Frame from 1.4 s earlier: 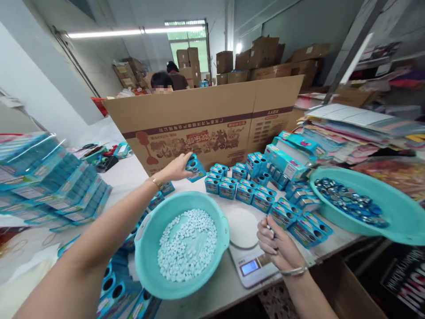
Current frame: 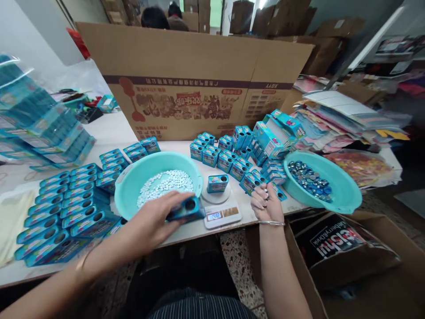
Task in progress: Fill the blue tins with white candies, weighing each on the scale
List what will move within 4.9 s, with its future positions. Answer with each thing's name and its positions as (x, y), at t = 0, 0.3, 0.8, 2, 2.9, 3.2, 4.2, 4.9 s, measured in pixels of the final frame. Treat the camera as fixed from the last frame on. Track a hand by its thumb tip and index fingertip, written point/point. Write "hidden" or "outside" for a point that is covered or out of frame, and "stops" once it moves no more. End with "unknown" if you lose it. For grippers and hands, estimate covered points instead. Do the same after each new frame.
blue candy tin: (218, 183) (218, 183) (218, 183) (218, 183) (218, 183) (220, 181) (156, 146) (153, 146)
blue candy tin: (184, 209) (184, 246) (190, 225) (183, 222) (183, 222) (183, 222) (183, 222) (192, 220)
handful of white candies: (265, 195) (253, 183) (248, 177) (233, 166) (275, 190) (268, 186) (262, 184) (257, 195)
left hand: (183, 218)/(197, 196) (175, 255)/(192, 233) (180, 232)/(193, 214) (180, 225)/(179, 208) (217, 181)/(217, 157) (223, 184)/(225, 162) (156, 145)/(155, 137) (192, 223)/(193, 208)
right hand: (268, 180)/(265, 187) (255, 171)/(253, 178) (250, 163)/(247, 170) (244, 152)/(235, 161) (283, 176)/(279, 185) (274, 172)/(270, 181) (264, 172)/(264, 178) (260, 179)/(258, 187)

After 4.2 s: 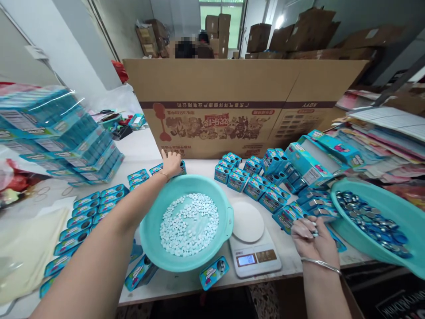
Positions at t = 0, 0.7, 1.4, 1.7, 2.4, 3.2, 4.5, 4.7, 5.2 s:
blue candy tin: (214, 273) (222, 266) (263, 247) (257, 218) (251, 221) (251, 212) (252, 214) (248, 219) (248, 219)
handful of white candies: (313, 230) (310, 247) (330, 250) (335, 255) (304, 233) (270, 202) (272, 201) (284, 204) hidden
left hand: (180, 167)/(180, 158) (222, 270)/(223, 249) (261, 249)/(266, 228) (261, 221)/(264, 192) (223, 226)/(216, 195) (259, 221)/(258, 207) (258, 225)/(255, 204) (242, 221)/(235, 194) (181, 261)/(174, 239)
right hand: (316, 213)/(315, 221) (314, 225)/(313, 236) (337, 234)/(335, 244) (341, 237)/(339, 245) (308, 215)/(305, 221) (281, 188)/(271, 195) (282, 190)/(275, 195) (293, 195)/(288, 197) (285, 198)/(277, 199)

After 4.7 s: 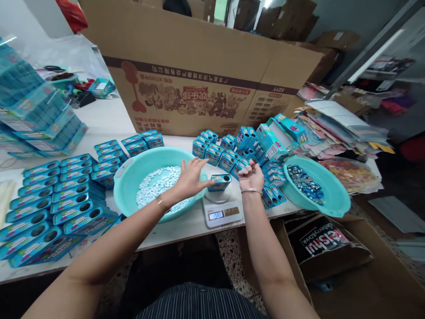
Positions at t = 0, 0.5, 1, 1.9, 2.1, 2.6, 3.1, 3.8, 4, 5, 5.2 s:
blue candy tin: (219, 183) (219, 183) (219, 183) (223, 180) (231, 177) (243, 180) (233, 167) (168, 132) stops
blue candy tin: hidden hidden hidden hidden hidden hidden hidden hidden hidden (223, 172) (224, 181)
left hand: (214, 182)/(209, 161) (158, 210)/(151, 196) (149, 218)/(144, 205) (222, 187)/(221, 177) (230, 181)/(232, 173) (235, 182)/(238, 181) (231, 173)/(230, 162) (169, 131)/(166, 127) (172, 137)/(169, 126) (223, 172)/(217, 165) (228, 183)/(223, 177)
right hand: (255, 163)/(251, 163) (249, 164)/(243, 165) (237, 167)/(230, 166) (250, 175)/(245, 174) (254, 178)/(249, 176) (249, 179)/(246, 178) (254, 174)/(254, 176) (258, 179)/(252, 179) (257, 181)/(252, 181) (263, 195)/(260, 194) (264, 196)/(262, 194)

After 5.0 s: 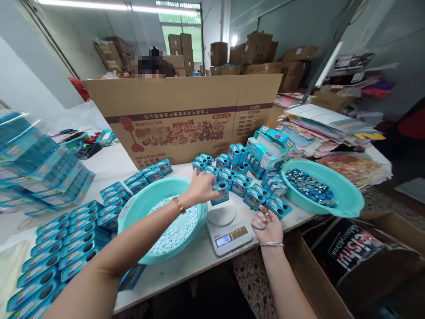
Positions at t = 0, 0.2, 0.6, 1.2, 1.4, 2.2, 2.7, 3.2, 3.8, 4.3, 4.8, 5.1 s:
blue candy tin: (220, 192) (224, 202) (223, 203) (223, 203) (223, 203) (223, 203) (223, 203) (229, 196) (228, 197) (226, 200) stops
handful of white candies: hidden hidden hidden hidden hidden (166, 216) (238, 187) (236, 188) (235, 186) (256, 186) (258, 192) (258, 193)
left hand: (219, 193)/(212, 187) (228, 202)/(221, 197) (174, 202)/(153, 179) (145, 247)/(131, 236) (148, 246)/(133, 234) (140, 259)/(117, 243) (210, 212)/(200, 192) (232, 200)/(231, 194) (231, 200)/(231, 194) (230, 206)/(224, 189) (215, 219)/(216, 205) (219, 208)/(221, 199)
right hand: (265, 209)/(261, 208) (265, 210)/(263, 208) (194, 201)/(191, 208) (140, 247)/(149, 243) (146, 238)/(150, 236) (171, 206)/(166, 207) (238, 171)/(235, 176) (244, 173)/(238, 180) (240, 173)/(236, 179) (255, 176)/(256, 181) (258, 183)/(259, 188) (258, 182)/(259, 188)

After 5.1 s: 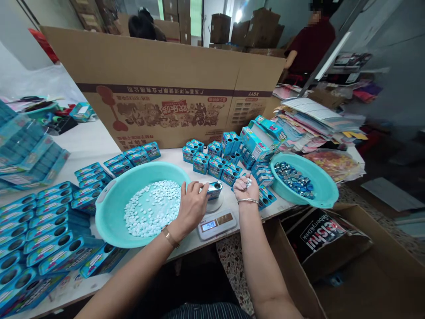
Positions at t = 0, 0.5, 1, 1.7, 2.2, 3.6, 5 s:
blue candy tin: (213, 190) (213, 190) (216, 188) (198, 159) (155, 152) stops
handful of white candies: (247, 183) (248, 184) (250, 185) (257, 187) (261, 193) (251, 203) (244, 185)
left hand: (207, 195)/(210, 186) (209, 187)/(209, 191) (217, 183)/(221, 181) (197, 163)/(198, 151) (158, 148)/(159, 139) (204, 199)/(203, 173) (209, 196)/(203, 169)
right hand: (248, 172)/(248, 178) (250, 174)/(250, 178) (251, 174)/(250, 180) (252, 181)/(257, 182) (256, 185)/(261, 187) (250, 192)/(252, 196) (244, 174)/(245, 180)

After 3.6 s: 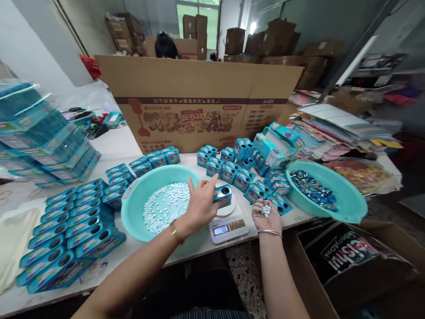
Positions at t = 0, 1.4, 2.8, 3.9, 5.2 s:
blue candy tin: (222, 196) (221, 190) (221, 191) (226, 180) (235, 183)
handful of white candies: (266, 210) (258, 191) (291, 207) (249, 195) hidden
left hand: (218, 202)/(218, 176) (223, 199)/(218, 173) (222, 194)/(214, 165) (229, 185)/(232, 175) (234, 188)/(236, 180)
right hand: (264, 199)/(267, 203) (259, 180)/(259, 186) (290, 197)/(295, 205) (255, 187)/(254, 189) unknown

